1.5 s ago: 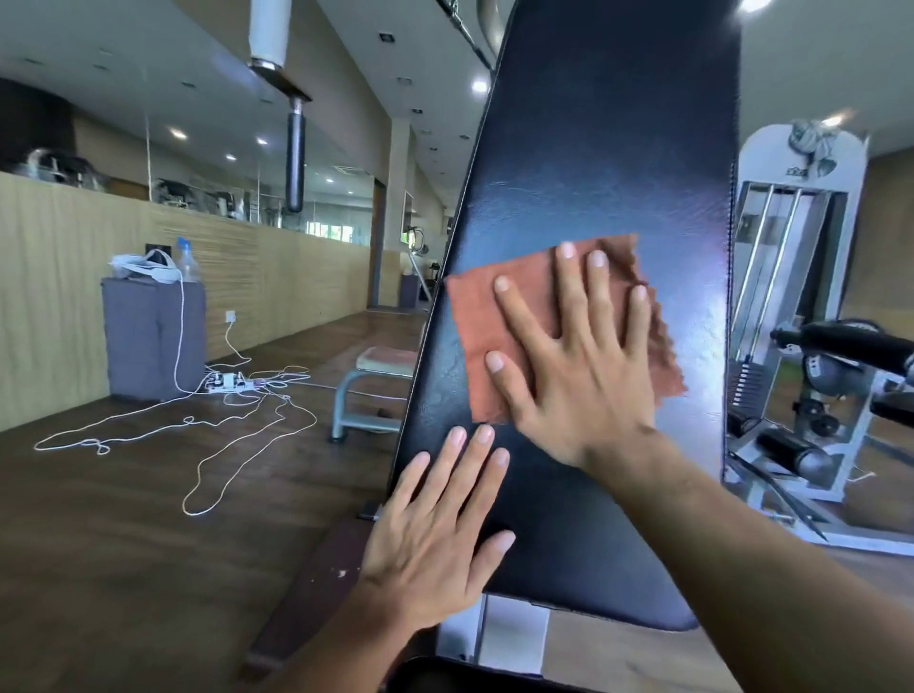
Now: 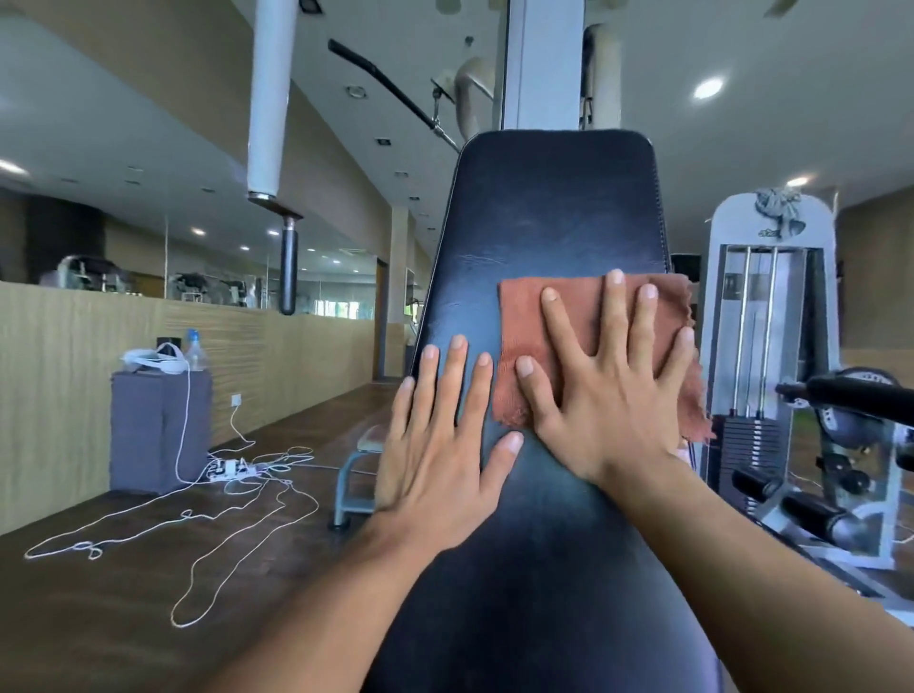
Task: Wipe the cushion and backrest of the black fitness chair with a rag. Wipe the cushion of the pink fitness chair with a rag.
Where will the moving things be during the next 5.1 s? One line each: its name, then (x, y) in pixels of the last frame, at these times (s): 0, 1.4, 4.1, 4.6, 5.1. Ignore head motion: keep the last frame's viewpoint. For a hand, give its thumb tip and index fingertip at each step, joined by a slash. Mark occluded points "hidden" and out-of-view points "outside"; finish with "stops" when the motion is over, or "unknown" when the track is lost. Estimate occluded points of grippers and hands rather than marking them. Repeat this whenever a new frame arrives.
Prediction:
reddish-brown rag: (600, 354) (598, 404) hidden hidden outside
right hand: (531, 360)/(555, 291) (538, 424)/(551, 352) unknown

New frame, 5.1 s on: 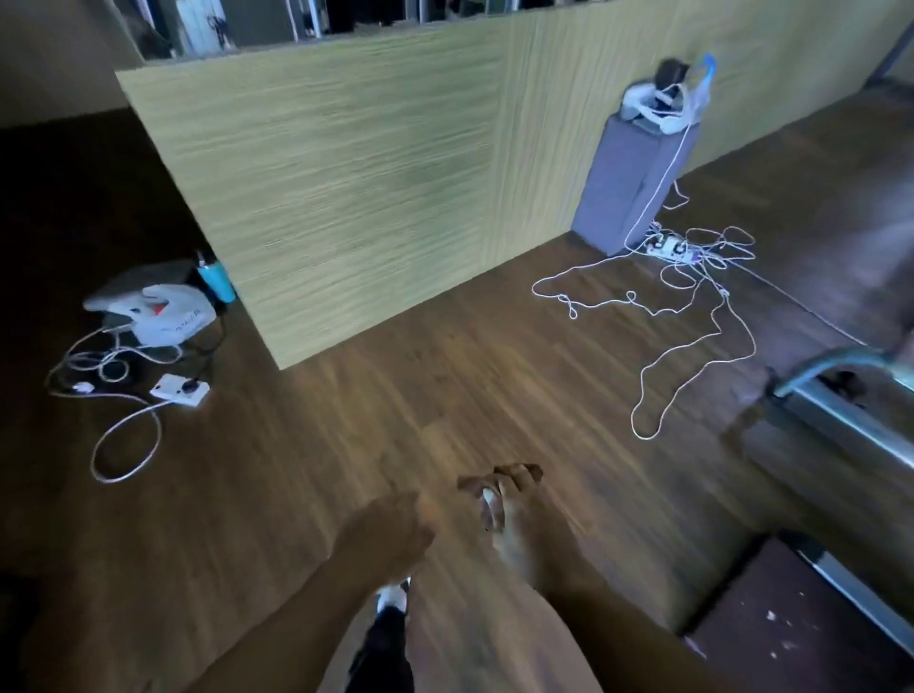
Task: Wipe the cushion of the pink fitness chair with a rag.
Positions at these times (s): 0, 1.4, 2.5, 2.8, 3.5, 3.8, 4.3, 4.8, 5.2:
reddish-brown rag: (500, 483) (835, 242) outside outside outside outside outside outside outside
left hand: (440, 514)/(424, 486) (791, 225)/(791, 227) outside outside outside outside outside outside outside
right hand: (489, 492)/(486, 491) (832, 236)/(823, 243) outside outside outside outside outside outside outside

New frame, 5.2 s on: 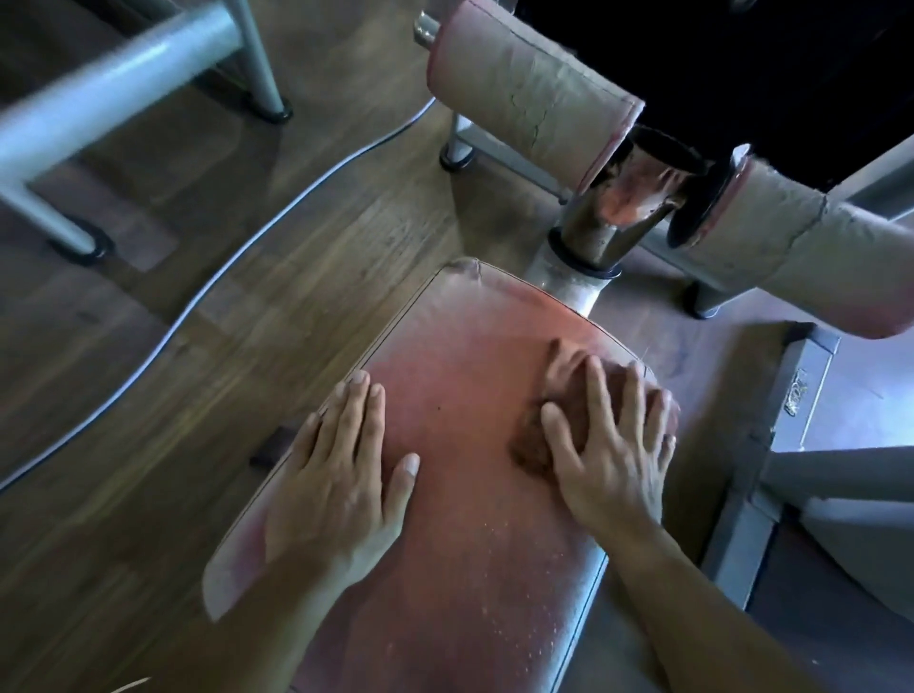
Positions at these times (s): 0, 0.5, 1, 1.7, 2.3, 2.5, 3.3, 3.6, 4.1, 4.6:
reddish-brown rag: (588, 412) (462, 368) (522, 402) (531, 473) (434, 403) (432, 413) (365, 429) (435, 546) (511, 521) (532, 552)
left hand: (406, 453)/(364, 392) (406, 454)/(353, 386) (408, 452)/(354, 384) (391, 449)/(356, 384) (501, 405)/(480, 347) (507, 420)/(491, 360) (445, 419)/(408, 355) (527, 538)/(487, 461) (432, 477)/(414, 417) (398, 506)/(378, 435)
right hand: (550, 413)/(590, 365) (398, 372)/(414, 306) (467, 414)/(472, 352) (470, 462)/(504, 400) (537, 408)/(540, 362) (526, 419)/(517, 369) (508, 427)/(506, 371) (510, 424)/(501, 375) (517, 481)/(507, 431) (479, 551)/(485, 480)

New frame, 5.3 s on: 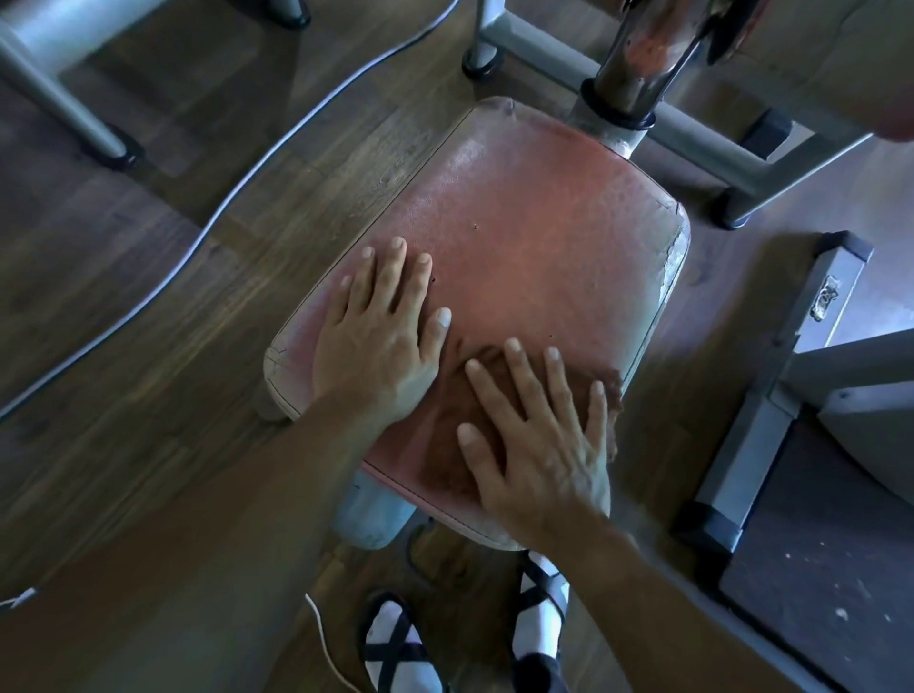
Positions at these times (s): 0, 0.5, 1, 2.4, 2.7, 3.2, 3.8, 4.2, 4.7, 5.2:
reddish-brown rag: (521, 426) (504, 469) (559, 365) (408, 260) (407, 304) (370, 370) (471, 427) (494, 294) (506, 211) (504, 197)
left hand: (440, 308)/(419, 251) (435, 308)/(416, 257) (428, 298)/(409, 246) (464, 235)/(413, 181) (466, 281)/(420, 228) (427, 353)/(365, 308) (537, 414)/(475, 357) (479, 239)/(465, 192) (413, 252)/(379, 211) (411, 256)/(381, 220)
right hand: (467, 425)/(477, 365) (455, 537)/(434, 454) (511, 405)/(492, 327) (511, 273)/(515, 223) (513, 271)/(516, 223) (511, 272)/(514, 220) (513, 271)/(512, 220) (509, 255)/(490, 221) (474, 240)/(467, 187) (424, 210)/(411, 156)

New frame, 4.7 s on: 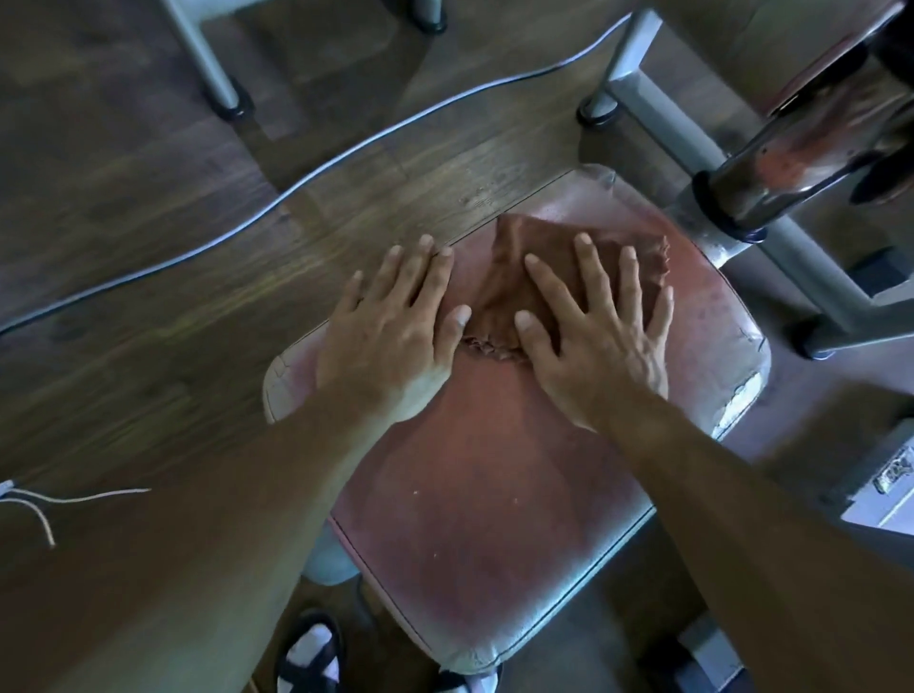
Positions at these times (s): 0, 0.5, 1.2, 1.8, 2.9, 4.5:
reddish-brown rag: (568, 293) (570, 277) (630, 366) (353, 387) (571, 372) (449, 420)
left hand: (455, 305)/(437, 250) (452, 308)/(436, 259) (452, 305)/(440, 260) (310, 314)/(307, 263) (450, 304)/(432, 255) (455, 452)/(459, 370)
right hand: (523, 313)/(536, 254) (481, 265)/(487, 204) (555, 334)/(590, 279) (390, 341)/(400, 281) (507, 381)/(518, 318) (568, 407)/(581, 355)

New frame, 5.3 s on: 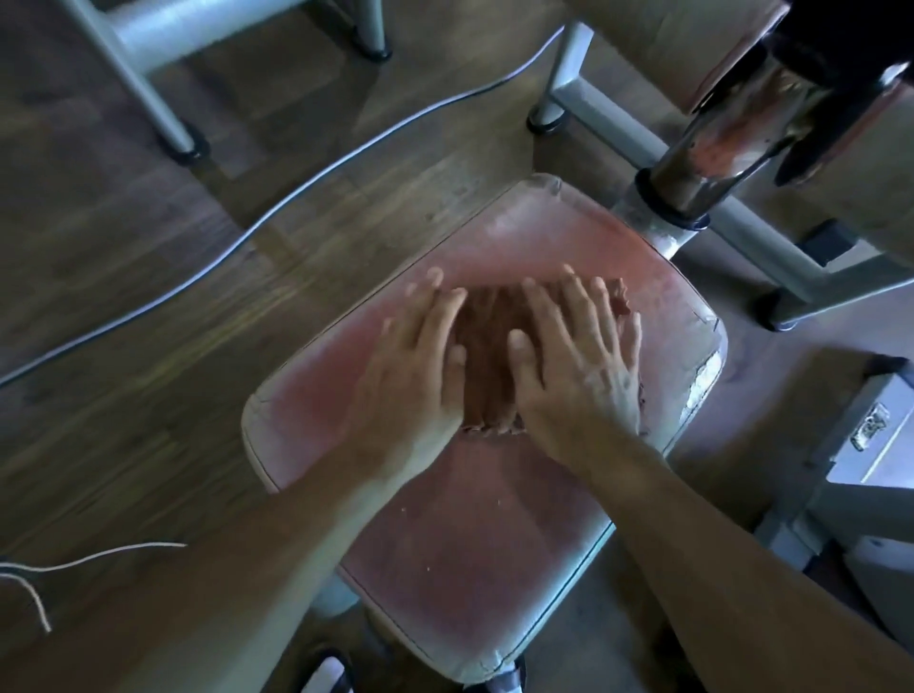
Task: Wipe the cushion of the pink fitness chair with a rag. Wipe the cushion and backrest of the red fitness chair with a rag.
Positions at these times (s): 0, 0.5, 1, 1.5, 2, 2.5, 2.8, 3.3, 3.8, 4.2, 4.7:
reddish-brown rag: (526, 354) (558, 399) (505, 464) hidden hidden hidden hidden outside outside outside outside
left hand: (452, 345)/(449, 293) (438, 368)/(416, 314) (367, 535)/(351, 462) unknown
right hand: (519, 333)/(527, 281) (480, 398)/(522, 330) (485, 490)/(478, 453) unknown

